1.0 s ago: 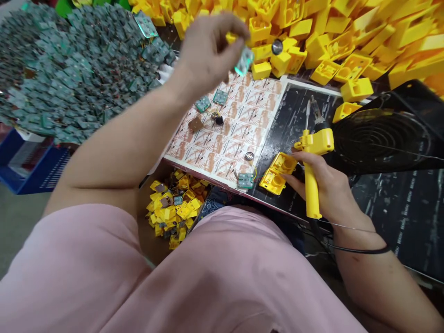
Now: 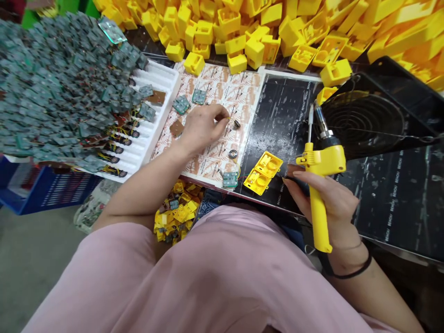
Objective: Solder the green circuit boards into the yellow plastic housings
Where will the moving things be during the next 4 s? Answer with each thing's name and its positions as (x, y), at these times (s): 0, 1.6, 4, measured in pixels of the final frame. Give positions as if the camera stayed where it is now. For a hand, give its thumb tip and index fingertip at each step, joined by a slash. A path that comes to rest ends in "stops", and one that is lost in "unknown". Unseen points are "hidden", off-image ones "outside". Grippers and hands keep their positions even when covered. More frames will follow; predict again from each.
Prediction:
yellow soldering gun: (318, 176) (365, 214) (342, 209)
left hand: (226, 121)/(227, 121) (257, 158)/(255, 159) (256, 152)/(259, 153)
right hand: (287, 183)/(292, 172) (356, 205)/(372, 182) (326, 205)/(349, 186)

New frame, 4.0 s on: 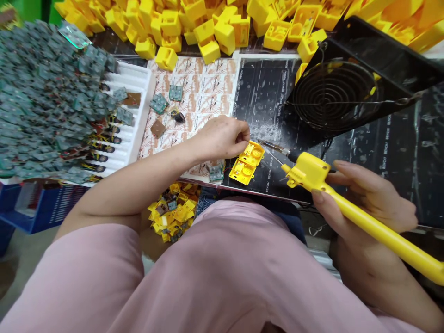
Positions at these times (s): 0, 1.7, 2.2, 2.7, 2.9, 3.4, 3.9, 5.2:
yellow soldering gun: (325, 188) (356, 190) (327, 182) (324, 169) (321, 171) (327, 182) (289, 162) (264, 159)
yellow plastic housing: hidden hidden hidden hidden hidden (213, 137) (212, 137) (215, 150)
yellow plastic housing: hidden hidden hidden hidden hidden (230, 161) (241, 173) (246, 169)
yellow plastic housing: hidden hidden hidden hidden hidden (249, 165) (265, 170) hidden
yellow plastic housing: hidden hidden hidden hidden (225, 65) (229, 81) stops
left hand: (239, 142)/(243, 143) (252, 171)/(266, 150) (188, 128)/(186, 122) (220, 37)/(210, 25) (217, 67)/(214, 63) (234, 178)/(238, 149) (252, 164)/(235, 161) (207, 138)/(212, 131)
right hand: (309, 187)/(329, 164) (333, 187)/(372, 171) (315, 180)/(336, 171) (316, 169)/(333, 154) (311, 170)/(328, 157) (300, 195)/(311, 168) (259, 180)/(264, 163) (246, 178)/(245, 161)

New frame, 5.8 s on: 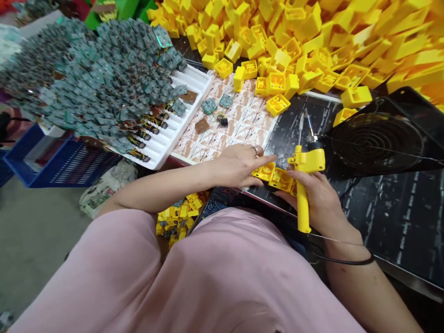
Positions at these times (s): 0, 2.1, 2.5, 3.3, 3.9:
yellow soldering gun: (303, 174) (370, 197) (345, 216) (309, 211) (323, 210)
green circuit board with wires: (209, 106) hidden (238, 168) (243, 168) (244, 167)
left hand: (258, 177)/(270, 155) (235, 161)/(239, 161) (248, 169)/(249, 170) stops
right hand: (280, 192)/(290, 174) outside/(360, 179) (333, 211)/(363, 196) (292, 211)/(307, 214) (308, 210)/(325, 211)

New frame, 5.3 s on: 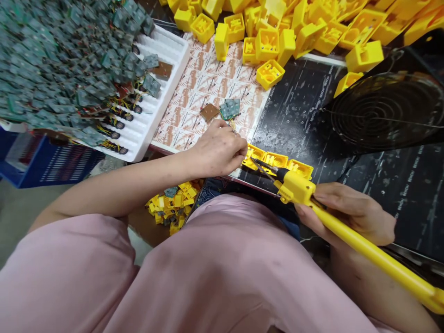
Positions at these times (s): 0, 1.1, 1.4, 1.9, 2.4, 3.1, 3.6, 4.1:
yellow soldering gun: (310, 201) (308, 205) (294, 204) (318, 198) (324, 189) (332, 175) (364, 189) (301, 205)
green circuit board with wires: (230, 109) (230, 109) (230, 109) (230, 109) (230, 109) (230, 109) (238, 110) (239, 112)
left hand: (239, 154)/(237, 158) (240, 154)/(236, 155) (240, 153)/(235, 156) (240, 152)/(235, 155) (232, 111)/(227, 108) (231, 133)/(232, 131) (235, 153)/(237, 156) (236, 153)/(234, 155)
right hand: (293, 202)/(308, 199) (291, 206)/(307, 199) (281, 205)/(295, 209) (303, 201)/(319, 195) unknown

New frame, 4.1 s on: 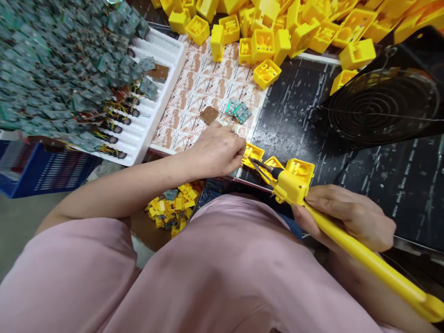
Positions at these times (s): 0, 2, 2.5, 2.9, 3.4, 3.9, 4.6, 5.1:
yellow soldering gun: (304, 202) (303, 202) (354, 188) (317, 173) (287, 161) (294, 147) (291, 143) (363, 175)
yellow plastic housing: (253, 155) (253, 155) (253, 155) (255, 157) (235, 164) stops
yellow plastic housing: (272, 168) (272, 168) (272, 168) (272, 168) (268, 170) (271, 157) (266, 160) (266, 160)
green circuit board with wires: (239, 112) (238, 112) (238, 112) (239, 112) (239, 113) (251, 116) (257, 112) (249, 116)
left hand: (237, 153)/(235, 155) (239, 152)/(234, 153) (239, 153)/(234, 155) (252, 158)/(256, 142) (230, 122)/(235, 108) (254, 104)/(255, 112) (244, 142)/(244, 146) (242, 146)/(241, 150)
right hand: (290, 201)/(305, 209) (294, 207)/(305, 214) (329, 190)/(374, 167) unknown

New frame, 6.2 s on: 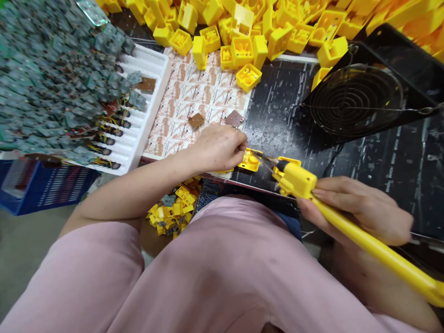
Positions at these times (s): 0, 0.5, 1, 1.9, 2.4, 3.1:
yellow soldering gun: (310, 194) (322, 190) (321, 191) (336, 195) (311, 196) hidden
left hand: (239, 150)/(238, 150) (244, 148)/(242, 147) (241, 152)/(238, 156) (241, 157)/(236, 159) stops
right hand: (299, 199)/(308, 199) (307, 191)/(327, 177) (305, 192)/(333, 170) (324, 210)/(324, 200) (301, 202)/(309, 204) unknown

